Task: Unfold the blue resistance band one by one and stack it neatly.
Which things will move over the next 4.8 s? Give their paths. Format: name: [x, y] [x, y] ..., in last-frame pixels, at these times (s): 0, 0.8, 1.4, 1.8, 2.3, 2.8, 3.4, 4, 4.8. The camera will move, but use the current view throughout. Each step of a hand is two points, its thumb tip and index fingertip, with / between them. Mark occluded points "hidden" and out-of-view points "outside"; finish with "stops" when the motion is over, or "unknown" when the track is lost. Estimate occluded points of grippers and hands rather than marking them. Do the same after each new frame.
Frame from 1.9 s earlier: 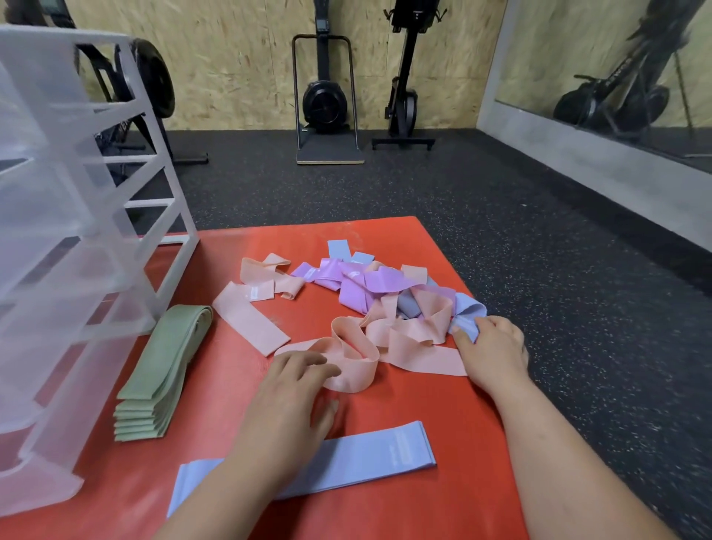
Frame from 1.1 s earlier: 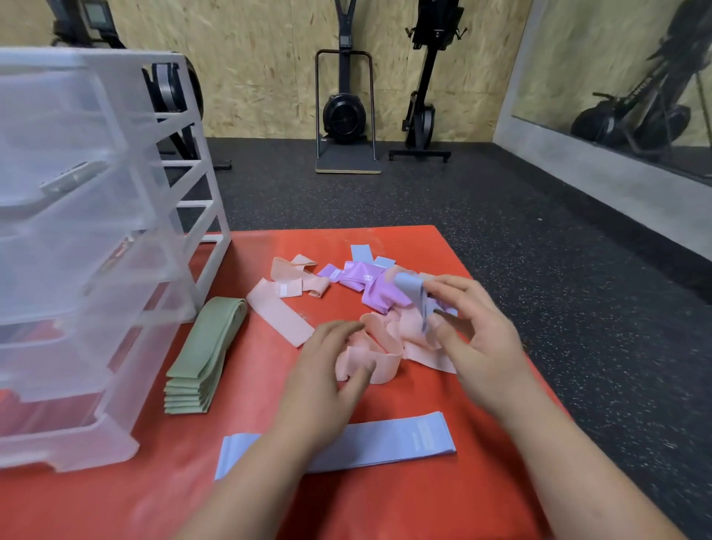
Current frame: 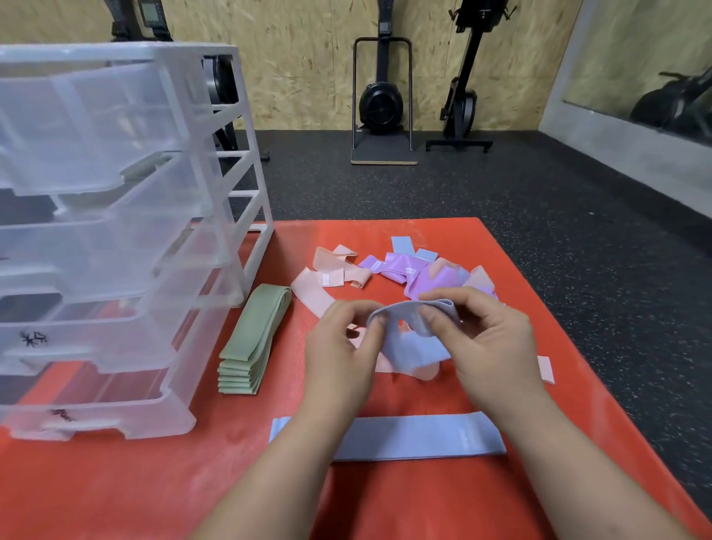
blue resistance band: [412, 328] [443, 337] [408, 411] [393, 434] [388, 439] [391, 437] [394, 440] stops
left hand: [379, 318]/[386, 313] [355, 339]/[352, 329] [300, 390]/[300, 380] [279, 415]/[290, 395] [296, 451]/[301, 390] [289, 467]/[307, 403] [297, 465]/[312, 400] [378, 384]/[381, 340] [379, 373]/[385, 333]
right hand: [425, 314]/[423, 302] [525, 328]/[527, 321] [508, 397]/[509, 382] [491, 422]/[492, 405] [485, 444]/[479, 399] [486, 464]/[465, 416] [487, 466]/[468, 426] [464, 365]/[464, 333] [412, 319]/[411, 310]

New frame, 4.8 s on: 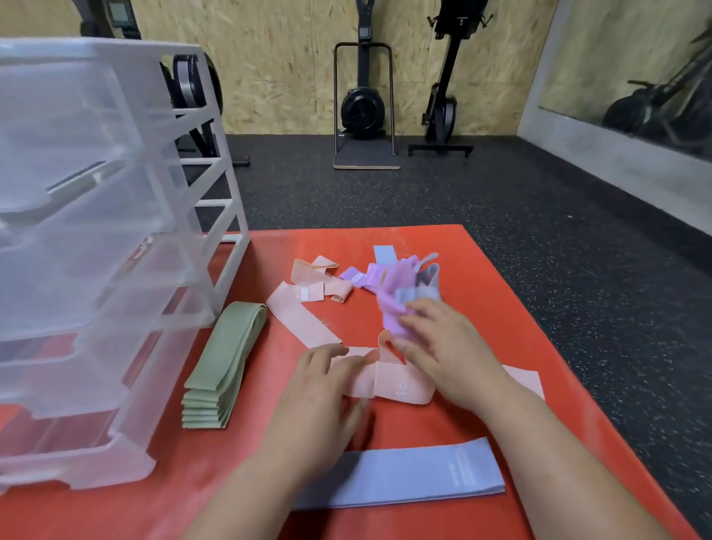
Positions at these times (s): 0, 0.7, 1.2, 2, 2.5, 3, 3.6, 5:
blue resistance band: [421, 289] [405, 304] [367, 331] [390, 344] [386, 363] [417, 352] [404, 399] [385, 481]
left hand: [362, 399]/[368, 355] [358, 396]/[363, 360] [353, 359]/[350, 342] [355, 349]/[351, 323] [375, 381]/[380, 366] [335, 376]/[330, 372] [281, 387]/[279, 377] [293, 509]/[306, 434]
right hand: [396, 340]/[395, 327] [399, 341]/[401, 317] [379, 364]/[371, 336] [401, 353]/[420, 327] [400, 369]/[394, 362] [497, 325]/[497, 319] [508, 379]/[505, 377] [471, 502]/[451, 443]

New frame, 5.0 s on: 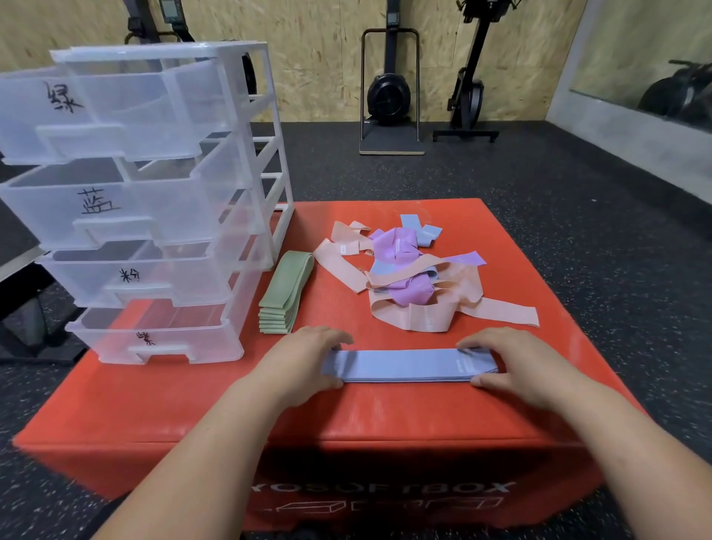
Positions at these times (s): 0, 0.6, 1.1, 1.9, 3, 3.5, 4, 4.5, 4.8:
blue resistance band: [385, 268] [385, 268] [385, 268] [456, 250] [405, 300] [405, 286] [408, 303] [395, 293] [403, 284]
left hand: [343, 381]/[352, 335] [344, 379]/[353, 331] [366, 325]/[363, 295] [370, 310]/[370, 288] [401, 294]/[399, 283] [366, 281]/[365, 277] [381, 287]/[368, 295] [357, 267]/[355, 277] [333, 260]/[333, 269]
right hand: [472, 385]/[459, 348] [470, 383]/[457, 349] [429, 281]/[431, 267] [463, 228]/[456, 217] [408, 278]/[403, 256] [446, 274]/[442, 272] [429, 290]/[422, 274] [423, 320]/[422, 309] [460, 304]/[466, 302]

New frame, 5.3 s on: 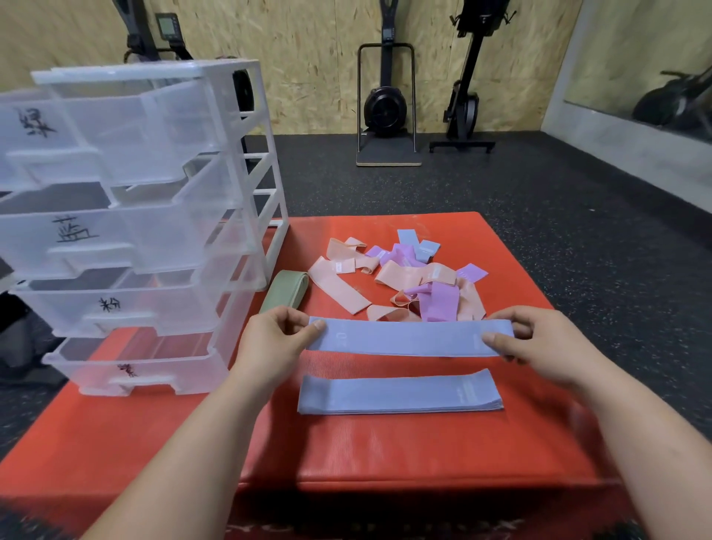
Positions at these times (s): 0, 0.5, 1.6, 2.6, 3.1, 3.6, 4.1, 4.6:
blue resistance band: [409, 338] [401, 377] [403, 394] [402, 386] stops
blue resistance band: [417, 245] [417, 245] [417, 245] [417, 245] [419, 246] [423, 238] [423, 284] [408, 328]
left hand: [322, 322]/[310, 329] [316, 360]/[303, 353] [330, 413]/[339, 362] [384, 340]/[377, 307] [381, 342]/[373, 311] [382, 340]/[373, 312] [383, 324]/[375, 295] [402, 334]/[406, 311]
right hand: [487, 341]/[488, 329] [488, 363]/[488, 349] [480, 414]/[465, 368] [414, 268]/[420, 258] [412, 261]/[426, 277] [427, 242]/[431, 239] [444, 258]/[448, 251] [423, 308]/[437, 304]

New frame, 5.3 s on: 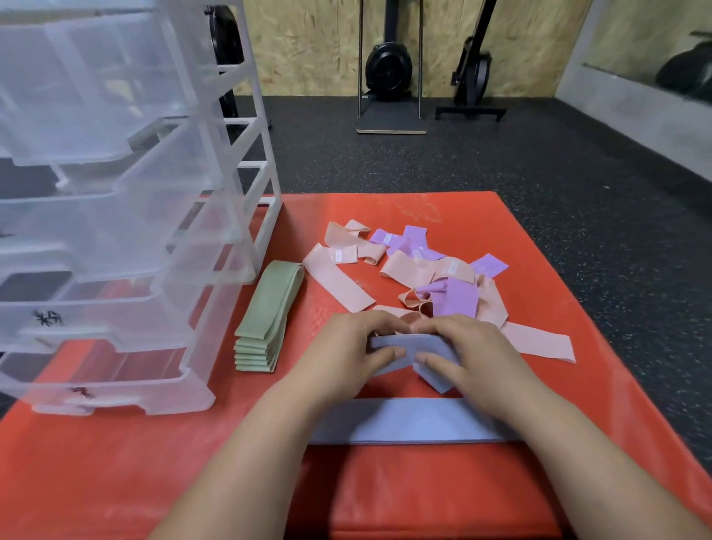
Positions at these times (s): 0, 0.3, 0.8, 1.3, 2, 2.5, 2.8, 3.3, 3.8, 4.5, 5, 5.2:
blue resistance band: [416, 353] [416, 341] [411, 326] [418, 327] [409, 392] [412, 409] [417, 412] [418, 412] [421, 414] hidden hidden hidden
stack of blue resistance bands: [409, 423] [409, 423] [409, 423] [409, 423] [409, 423] [409, 423] [409, 423] [409, 423] [422, 427] [439, 421] stops
left hand: [397, 348]/[407, 331] [371, 333]/[370, 320] [344, 308]/[351, 305] [320, 311]/[327, 308] [296, 382]/[294, 370] [309, 397]/[305, 380] [337, 430]/[339, 386] [332, 444]/[344, 388] [346, 451]/[352, 382] [377, 442]/[384, 409] [382, 448]/[383, 412] [381, 448]/[382, 412]
right hand: [421, 355]/[409, 330] [457, 346]/[459, 332] [482, 346]/[486, 341] [501, 358]/[505, 348] [517, 388]/[521, 366] [505, 415]/[506, 396] [498, 431]/[491, 395] [506, 452]/[487, 396] [503, 454]/[488, 390] [510, 420]/[528, 428] [511, 425]/[524, 413] [511, 424]/[520, 397]

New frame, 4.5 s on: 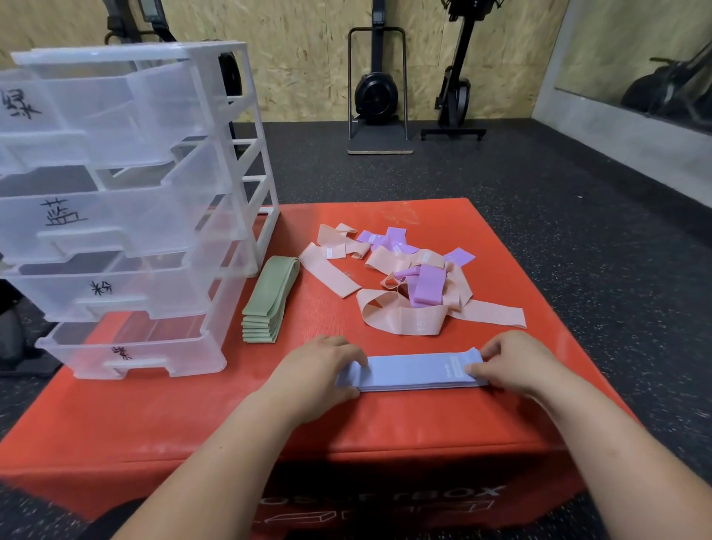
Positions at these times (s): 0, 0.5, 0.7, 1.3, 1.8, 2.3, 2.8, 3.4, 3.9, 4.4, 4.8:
stack of blue resistance bands: [412, 372] [412, 373] [412, 371] [400, 367] [389, 360] [333, 354] [317, 365] [318, 369] [324, 369] [324, 370] [295, 365]
left hand: [360, 387]/[366, 362] [364, 391]/[365, 364] [364, 391]/[365, 364] [399, 313]/[403, 334] [388, 333]/[385, 331] [301, 334]/[301, 334] [270, 351]/[269, 342] [262, 365]/[262, 349] [309, 387]/[309, 347] [306, 391]/[308, 351] [305, 359]/[303, 335]
right hand: [470, 370]/[484, 376] [470, 373]/[479, 363] [468, 370]/[477, 350] [398, 338]/[416, 311] [385, 380]/[403, 295] [357, 382]/[352, 320] [347, 380]/[341, 329] [340, 384]/[339, 327] [344, 379]/[334, 338] [336, 367]/[349, 331] [313, 352]/[291, 297]

